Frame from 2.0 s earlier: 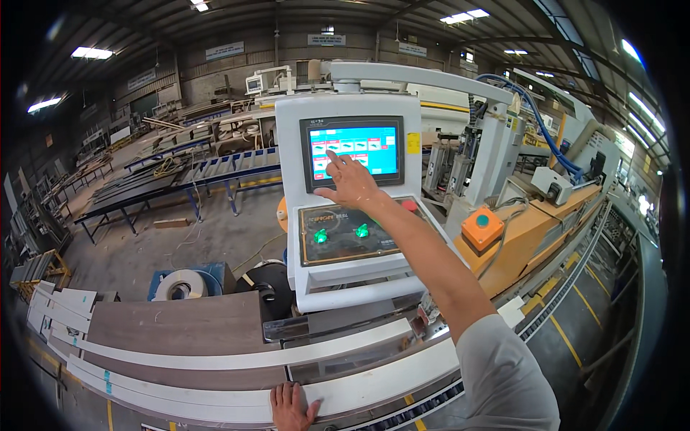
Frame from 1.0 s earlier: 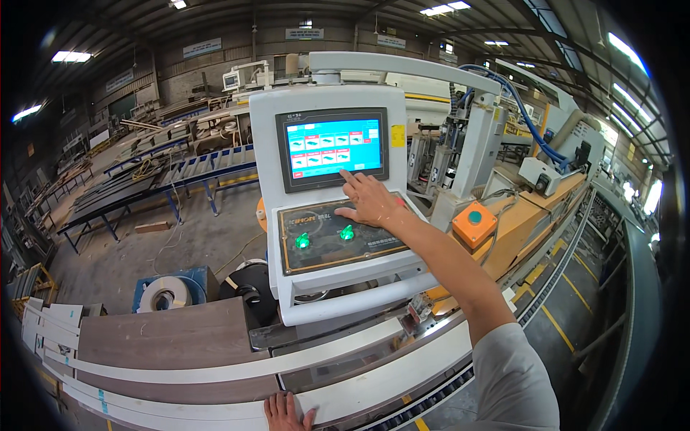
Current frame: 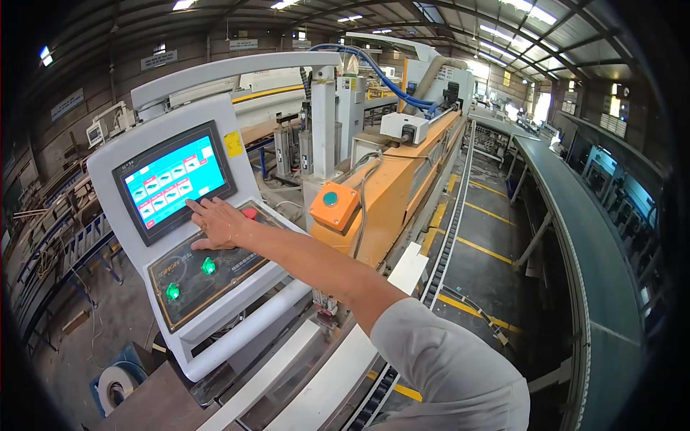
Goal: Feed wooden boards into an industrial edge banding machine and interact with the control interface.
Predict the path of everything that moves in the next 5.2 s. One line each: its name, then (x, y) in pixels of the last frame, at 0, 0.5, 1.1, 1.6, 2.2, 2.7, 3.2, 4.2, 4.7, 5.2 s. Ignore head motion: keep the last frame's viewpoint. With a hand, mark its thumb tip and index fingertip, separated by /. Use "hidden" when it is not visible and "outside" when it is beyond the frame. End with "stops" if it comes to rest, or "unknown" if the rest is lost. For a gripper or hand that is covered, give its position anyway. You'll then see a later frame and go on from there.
long white board with blue label: (262, 380) (262, 380) (262, 380) (262, 380) (262, 380) (262, 380) (262, 380) (226, 415) (262, 382) (225, 415)
left hand: outside outside outside outside outside/(260, 430) outside outside outside outside outside
right hand: (194, 248)/(202, 220) (194, 249)/(203, 221) (193, 250)/(202, 223) (194, 249)/(203, 221) (175, 232)/(180, 207) (150, 239)/(158, 211) (275, 385)/(274, 367) (284, 388)/(293, 367) (265, 384)/(287, 364) (258, 390)/(284, 375)

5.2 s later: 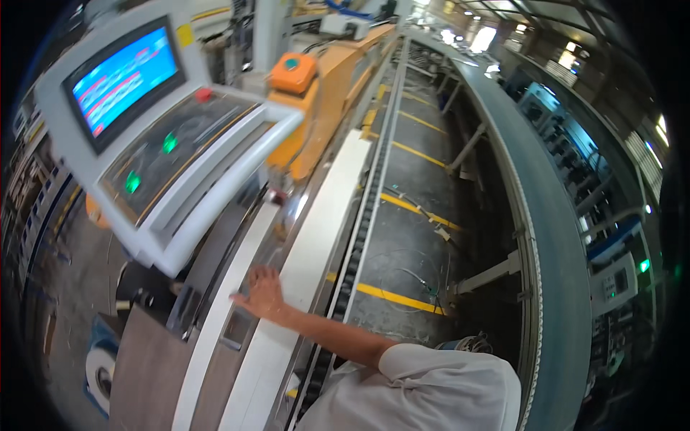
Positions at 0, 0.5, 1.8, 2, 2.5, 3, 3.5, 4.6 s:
long white board with blue label: (216, 320) (203, 356) (204, 338) (207, 336) (212, 334) (201, 334) (200, 335) (199, 349)
left hand: outside outside (187, 428)/(165, 420) (190, 420)/(166, 412) (199, 387)/(172, 377) (202, 371)/(175, 364) (200, 367)/(175, 359) (203, 363)/(179, 356)
right hand: (232, 298)/(254, 273) (238, 281)/(256, 259) (266, 240)/(276, 206) (275, 228)/(284, 201) (282, 207)/(290, 198) (237, 263)/(249, 239) (233, 264)/(254, 239) (238, 266)/(250, 233)

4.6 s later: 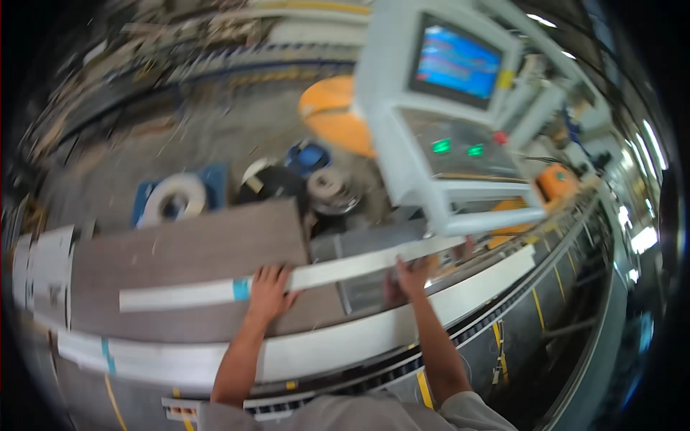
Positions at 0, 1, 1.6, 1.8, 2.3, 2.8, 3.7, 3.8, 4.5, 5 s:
long white board with blue label: (307, 277) (354, 262) (370, 260) (376, 257) (387, 254) (401, 251) (429, 249) (434, 247) (461, 242) hidden
left hand: (302, 290)/(291, 267) (295, 287)/(287, 263) (295, 287)/(289, 264) (293, 288)/(288, 265) (291, 288)/(291, 268) (330, 280)/(333, 264) (351, 286)/(348, 273) (338, 294)/(335, 281) (331, 326)/(327, 313) (360, 354)/(351, 320)

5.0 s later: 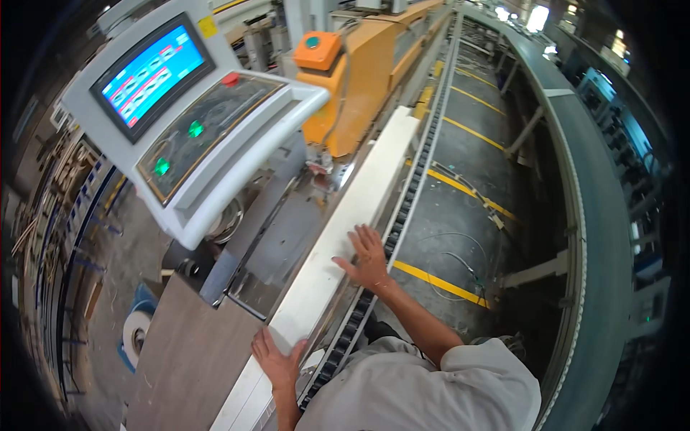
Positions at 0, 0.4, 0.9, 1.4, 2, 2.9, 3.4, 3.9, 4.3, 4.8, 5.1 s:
long plain white board: (558, 94) (558, 94) (558, 94) (558, 94) (558, 94) (558, 94) (558, 94) (558, 94) (558, 94) (558, 94) (600, 187)
long plain white board: (556, 91) (556, 91) (556, 91) (556, 91) (556, 91) (556, 91) (556, 91) (556, 91) (556, 91) (556, 91) (597, 182)
left hand: (305, 343)/(268, 328) (300, 345)/(261, 330) (293, 346)/(259, 333) (299, 352)/(258, 336) (301, 357)/(261, 342) (473, 307)/(470, 295) (535, 277)/(534, 269) (553, 238)/(554, 232) (565, 240)/(565, 235) (567, 207)/(567, 203) (560, 198)/(560, 195)
right hand: (336, 259)/(350, 234) (321, 289)/(330, 249) (319, 296)/(304, 246) (315, 289)/(314, 250) (314, 290)/(314, 256) (512, 306)/(518, 299) (560, 307)/(564, 307) (583, 290)/(586, 292) (586, 266)/(590, 273) (583, 223)/(587, 235) (573, 211)/(585, 225)

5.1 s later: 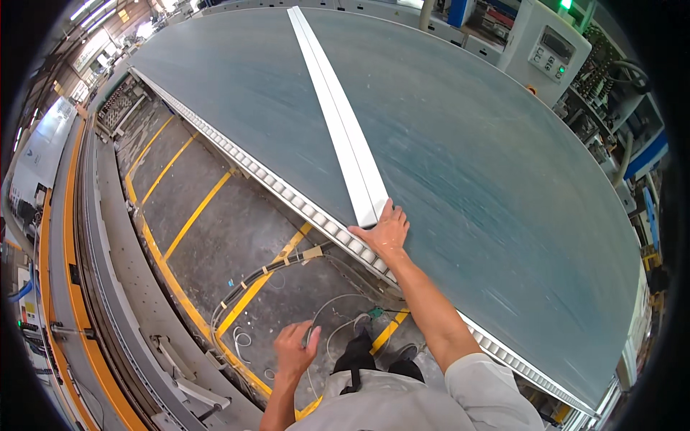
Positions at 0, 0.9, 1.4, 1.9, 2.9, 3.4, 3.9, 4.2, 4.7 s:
long plain white board: (341, 106) (438, 204) outside outside hidden hidden outside outside outside
long plain white board: (328, 109) (427, 214) outside outside hidden hidden hidden outside outside
left hand: (318, 331)/(312, 324) (414, 223)/(417, 222) (484, 314)/(489, 290) (528, 428)/(541, 411) unknown
right hand: (354, 229)/(394, 200) (459, 416)/(501, 388) outside unknown

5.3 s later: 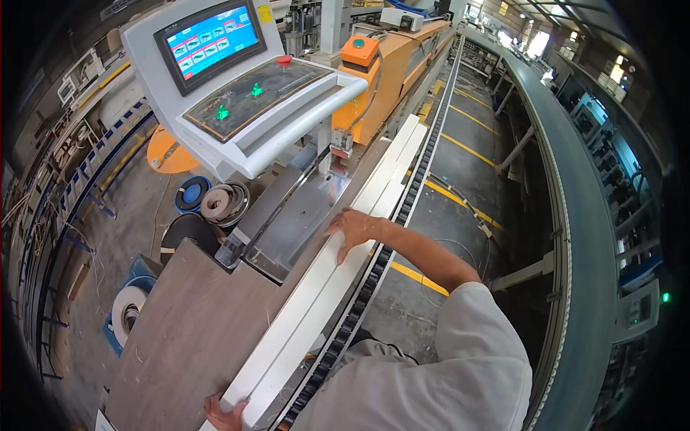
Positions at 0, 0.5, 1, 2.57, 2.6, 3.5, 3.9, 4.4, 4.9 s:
long plain white board: (295, 307) (298, 291) (271, 290) (236, 287) (235, 290) (260, 281) (263, 274) (241, 290) (228, 305)
left hand: (241, 396)/(217, 395) (228, 410)/(212, 412) outside/(178, 423) (199, 371)/(182, 356) (200, 369)/(183, 354) (225, 334)/(196, 326) (226, 334)/(196, 328) (225, 328)/(199, 320) (225, 319)/(198, 316)
right hand: (341, 262)/(329, 234) (331, 265)/(319, 238) (301, 271)/(293, 244) (304, 193)/(334, 168) (306, 193)/(335, 168) (326, 174)/(342, 163) (325, 172)/(343, 164) (313, 179)/(328, 170) (316, 175)/(336, 164)

